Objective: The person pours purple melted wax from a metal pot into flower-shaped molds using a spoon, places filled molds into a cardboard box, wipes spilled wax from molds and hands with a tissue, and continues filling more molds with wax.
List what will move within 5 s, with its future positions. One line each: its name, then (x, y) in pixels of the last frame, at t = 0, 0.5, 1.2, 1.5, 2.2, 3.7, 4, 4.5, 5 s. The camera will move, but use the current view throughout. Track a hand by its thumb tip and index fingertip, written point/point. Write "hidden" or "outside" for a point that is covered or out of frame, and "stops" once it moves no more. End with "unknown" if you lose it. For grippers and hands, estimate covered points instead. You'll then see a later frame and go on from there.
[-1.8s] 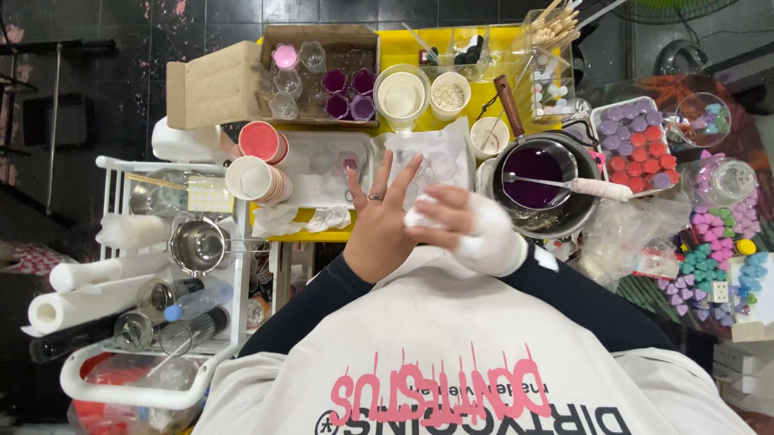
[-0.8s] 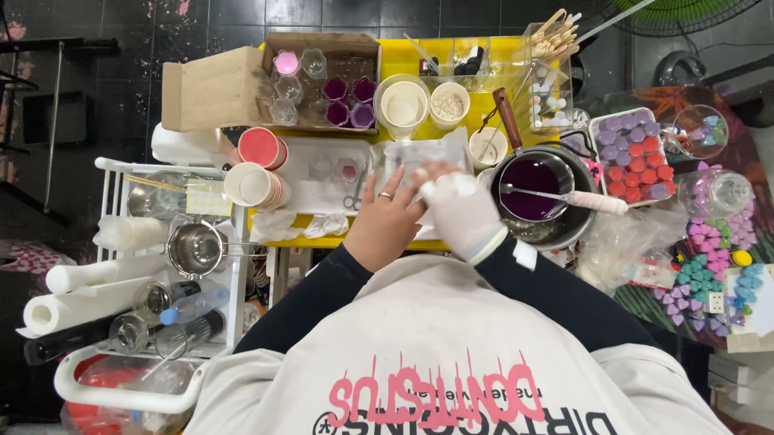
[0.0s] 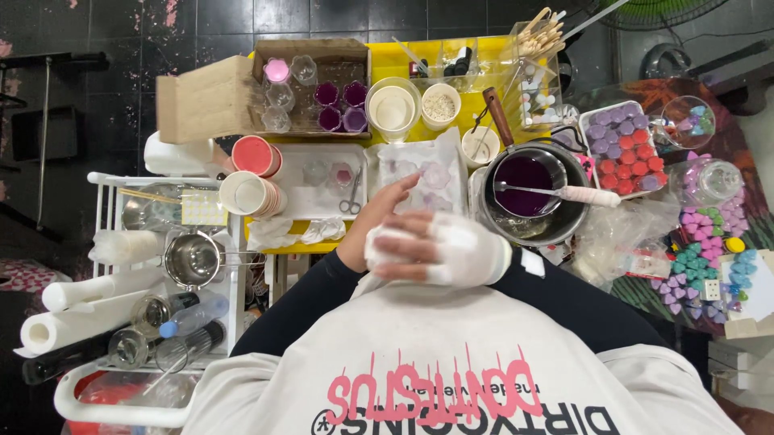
crumpled white tissue: (376, 245) (388, 235) (427, 200) (418, 215) (412, 231) (506, 139) (442, 219) (445, 208) (338, 232)
left hand: (413, 218)/(415, 173) (410, 218)/(363, 147) (417, 229)/(371, 147) (418, 232)/(378, 148) (431, 255)/(384, 150) (352, 194)/(437, 185) (355, 192)/(445, 194) (435, 247)/(432, 200) (338, 242)/(337, 227)
right hand: (405, 268)/(377, 268) (417, 258)/(388, 248) (439, 223)/(424, 201) (433, 246)/(418, 225) (422, 256)/(411, 251) (530, 164)/(516, 139) (481, 220)/(484, 215) (470, 213)/(485, 192) (486, 217)/(479, 201)

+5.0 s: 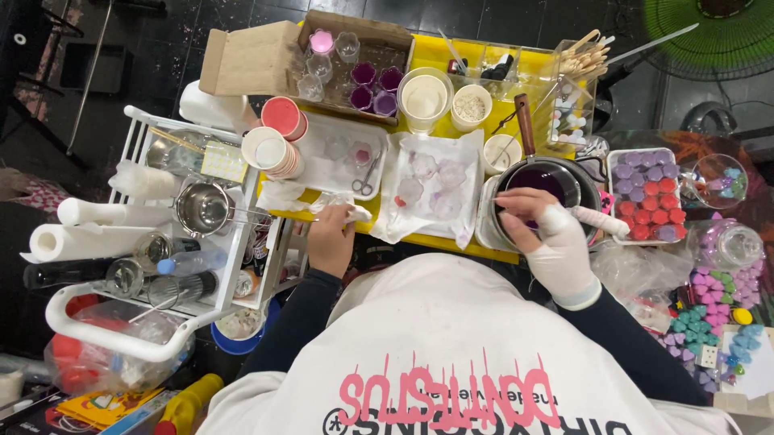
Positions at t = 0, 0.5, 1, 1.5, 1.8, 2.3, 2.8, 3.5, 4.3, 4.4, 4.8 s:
crumpled white tissue: (352, 214) (352, 214) (338, 231) stops
long metal spoon with pink-white wrapped handle: (582, 214) (582, 214) (568, 226) (574, 237) (602, 238) (624, 255) (652, 270) (618, 252) (665, 318) (667, 315) (621, 258)
clear flower-shaped mold: (410, 191) (410, 191) (410, 191) (435, 206) (442, 213) (458, 241) (571, 296) (719, 336) (700, 326) (692, 326) (655, 331)
left hand: (351, 221)/(354, 206) (361, 230)/(359, 222) (399, 232)/(397, 190) (411, 226)/(408, 190) (414, 222)/(403, 193) (414, 228)/(389, 206) (464, 249)/(438, 219) (502, 251)/(499, 213) (525, 266)/(517, 231) (521, 267)/(510, 233) (495, 265)/(473, 230)
right hand: (501, 225)/(498, 209) (638, 259)/(644, 255) (591, 254)/(636, 244) (590, 252)/(609, 241) (605, 246)/(622, 243) (602, 245)/(612, 234) (638, 252)/(643, 246) (632, 233)/(627, 234) (609, 296)/(625, 298) (612, 304)/(625, 307) (617, 242)/(621, 238)

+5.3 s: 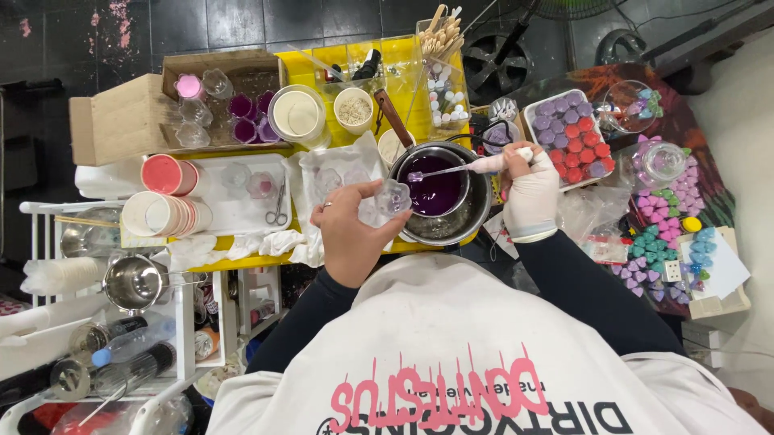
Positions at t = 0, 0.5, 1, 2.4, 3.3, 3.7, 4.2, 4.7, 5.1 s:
long metal spoon with pink-white wrapped handle: (472, 166) (476, 173) (496, 166) (485, 192) (475, 167) (477, 177) (496, 172) (467, 173) (498, 165)
clear flower-shaped mold: (392, 198) (413, 186) (398, 191) (412, 197) (380, 201) (416, 187) (404, 200) (387, 202) (401, 190)
left hand: (406, 217)/(378, 189) (426, 205)/(398, 179) (411, 208)/(383, 186) (426, 214)/(399, 191) (394, 213)/(366, 194) (428, 208)/(401, 182) (419, 215)/(390, 193) (404, 216)/(372, 196) (413, 205)/(385, 183)
right hand: (512, 149)/(508, 151) (523, 155)/(518, 151) (538, 166)/(540, 161) (518, 203)/(520, 202) (514, 148)/(510, 151) (520, 164)/(518, 159) (537, 171)/(539, 168) (501, 159)/(500, 157) (548, 148)/(544, 152)

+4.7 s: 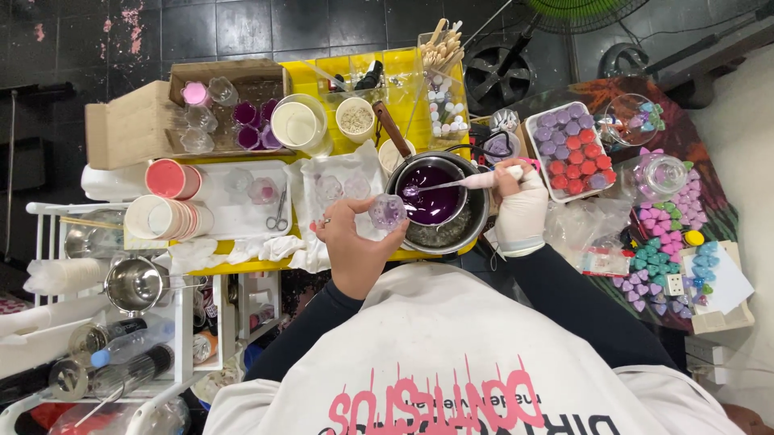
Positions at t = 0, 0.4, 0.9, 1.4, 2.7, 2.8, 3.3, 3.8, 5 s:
long metal spoon with pink-white wrapped handle: (467, 182) (497, 176) (477, 230) (460, 243) (439, 230) (445, 231) (427, 229) (436, 227) (472, 186)
clear flower-shaped mold: (387, 211) (401, 199) (429, 204) (430, 212) (414, 202) (413, 202) (412, 204) (409, 204) (384, 205)
left hand: (404, 225)/(372, 205) (412, 215)/(385, 192) (440, 222)/(416, 197) (439, 229)/(418, 200) (425, 222)/(403, 193) (422, 221)/(400, 193) (418, 225)/(399, 194) (418, 224)/(397, 195) (397, 221)/(369, 198)
right hand: (501, 170)/(500, 167) (548, 160)/(543, 164) (482, 242)/(492, 241) (475, 269)/(464, 260) (459, 268)/(440, 251) (459, 258)/(449, 242) (445, 264)/(426, 242) (445, 251)/(435, 236) (507, 179)/(503, 179)

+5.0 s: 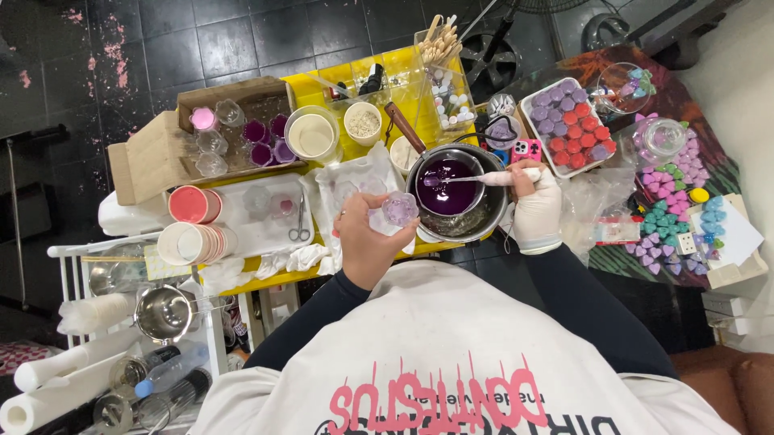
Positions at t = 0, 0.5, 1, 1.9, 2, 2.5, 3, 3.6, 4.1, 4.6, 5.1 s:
long metal spoon with pink-white wrapped handle: (483, 179) (513, 172) (506, 209) (493, 178) (503, 174) (493, 208) (501, 177) (500, 173) (501, 206) (505, 181) (491, 179)
clear flower-shaped mold: (400, 209) (422, 194) (438, 194) (404, 206) (409, 199) (436, 194) (405, 198) (412, 200) (440, 194) (415, 199) (415, 205)
left hand: (414, 223)/(384, 204) (434, 209)/(410, 187) (450, 212)/(425, 188) (419, 218)/(388, 200) (424, 213)/(394, 196) (448, 211)/(423, 188) (419, 213)/(391, 192) (426, 216)/(398, 194) (452, 211)/(428, 189) (426, 215)/(401, 195) (428, 219)/(401, 199)
right hand: (517, 168)/(514, 167) (563, 162)/(559, 161) (525, 224)/(530, 224) (535, 166)/(531, 165) (543, 166)/(540, 165) (531, 210)/(532, 198) (533, 180)/(533, 174) (540, 166)/(537, 165) (543, 210)/(540, 209) (536, 180)/(535, 178) (531, 172)/(526, 172)

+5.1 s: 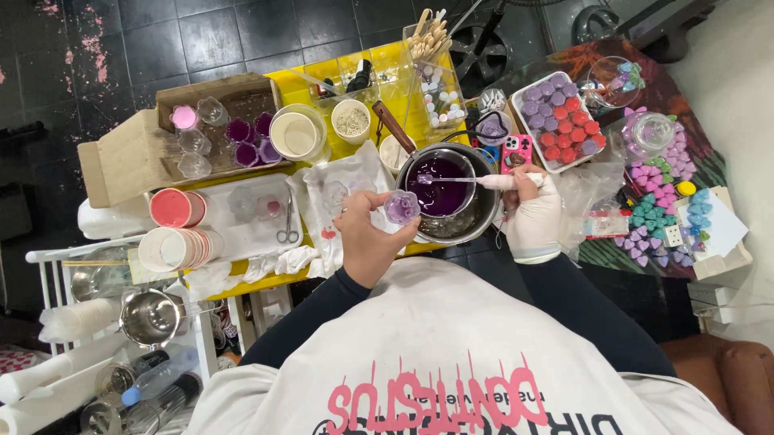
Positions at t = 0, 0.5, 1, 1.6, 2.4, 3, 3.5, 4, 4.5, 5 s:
long metal spoon with pink-white wrapped handle: (480, 180) (487, 213) (504, 182) (485, 177) (506, 219) (481, 178) (499, 180) (503, 217) (488, 182) (505, 183)
clear flower-shaped mold: (403, 208) (427, 202) (413, 206) (413, 218) (435, 206) (404, 213) (423, 197) (431, 199) (419, 207) (423, 209)
left hand: (416, 222)/(389, 202) (438, 220)/(414, 195) (427, 222)/(402, 200) (425, 233)/(399, 211) (447, 224)/(422, 199) (417, 228)/(391, 208) (434, 218)/(412, 192) (443, 218)/(421, 191) (430, 223)/(405, 200) (434, 225)/(412, 201)
right hand: (519, 172)/(515, 173) (532, 211)/(531, 208) (536, 188)/(538, 186) (525, 168)/(521, 168) (534, 237)/(538, 233) (511, 167)/(508, 165) (548, 167)/(545, 171) (528, 236)/(530, 234) (512, 175)/(509, 172) (549, 177)/(547, 176)

